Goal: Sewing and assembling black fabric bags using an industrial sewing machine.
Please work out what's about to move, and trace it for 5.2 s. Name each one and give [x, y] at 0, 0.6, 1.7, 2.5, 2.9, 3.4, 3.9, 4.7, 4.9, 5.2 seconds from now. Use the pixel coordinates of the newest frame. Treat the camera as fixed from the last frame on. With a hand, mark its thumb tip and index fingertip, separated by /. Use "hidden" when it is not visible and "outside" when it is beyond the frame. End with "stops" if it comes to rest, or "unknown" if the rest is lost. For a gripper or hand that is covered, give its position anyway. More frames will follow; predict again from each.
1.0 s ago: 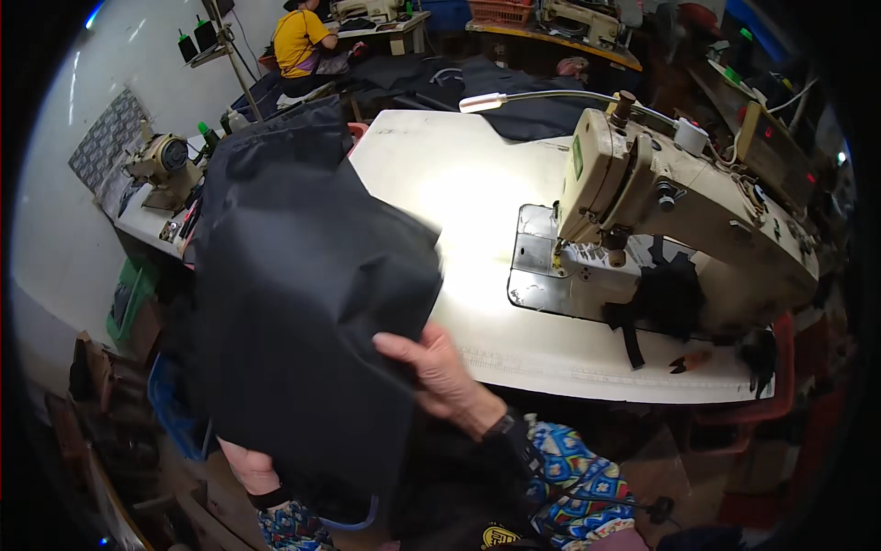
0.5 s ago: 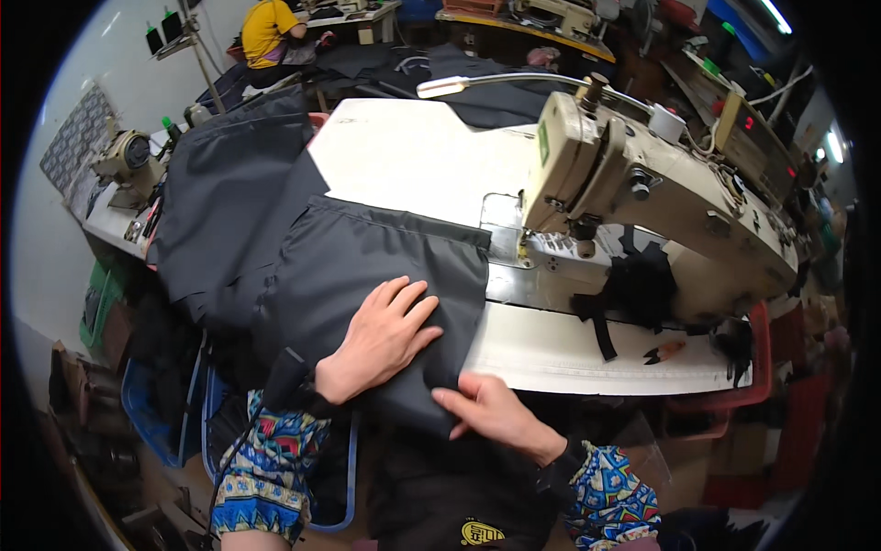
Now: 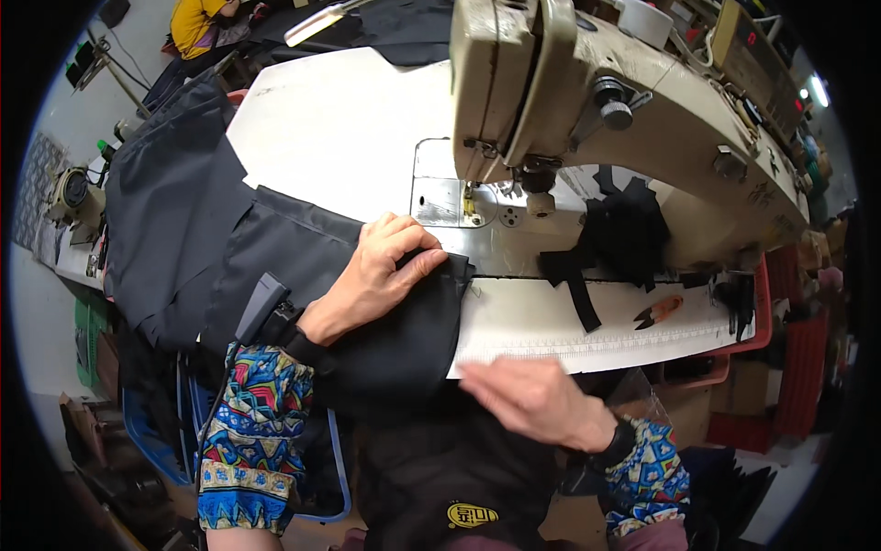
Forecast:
black fabric bag: [337, 300] [335, 293] [340, 271] [350, 311] [352, 336] [346, 320] [348, 278] [350, 238] stops
left hand: [441, 265]/[436, 254] [452, 263]/[444, 253] [444, 269]/[466, 240] [425, 491]/[443, 469] [406, 510]/[425, 501] [449, 427]/[456, 390] [455, 341]/[462, 308] [450, 279]/[457, 247] [453, 287]/[467, 249] [472, 287]/[481, 251]
right hand: [467, 397]/[458, 373] [492, 325]/[469, 293] [702, 310]/[706, 280] [434, 457]/[426, 460] [464, 489]/[461, 484] [453, 513]/[439, 504] [456, 477]/[444, 467] [476, 383]/[469, 370] [677, 311]/[673, 296] [811, 195]/[800, 194]

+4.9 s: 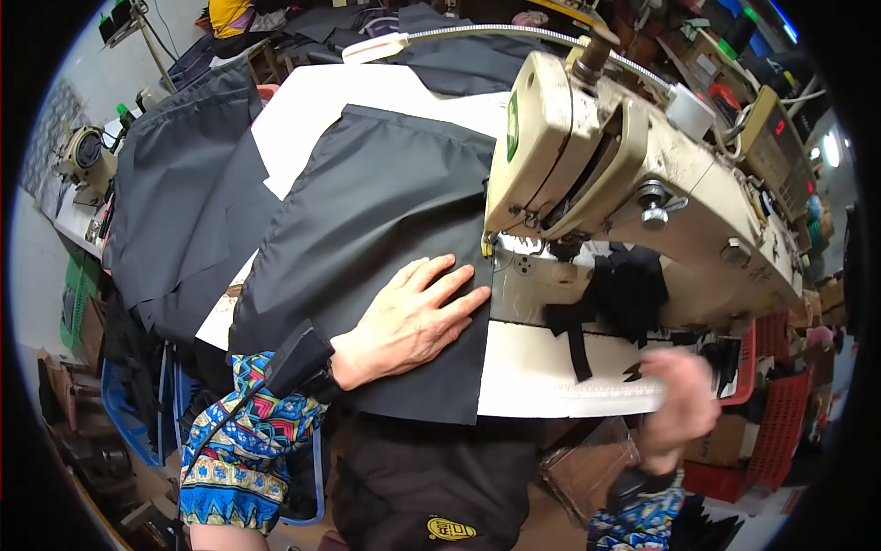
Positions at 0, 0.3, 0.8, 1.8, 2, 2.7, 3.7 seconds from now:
left hand: [464, 325]/[484, 291] [482, 327]/[496, 295] [476, 324]/[492, 292] [425, 485]/[442, 474] [418, 405]/[427, 404] [362, 324]/[367, 314] [387, 387]/[389, 370]
right hand: [666, 374]/[665, 360] [810, 269]/[799, 267] [797, 301]/[787, 286] [614, 399]/[613, 381] [543, 376]/[542, 344] [560, 390]/[557, 369] [555, 401]/[552, 386]

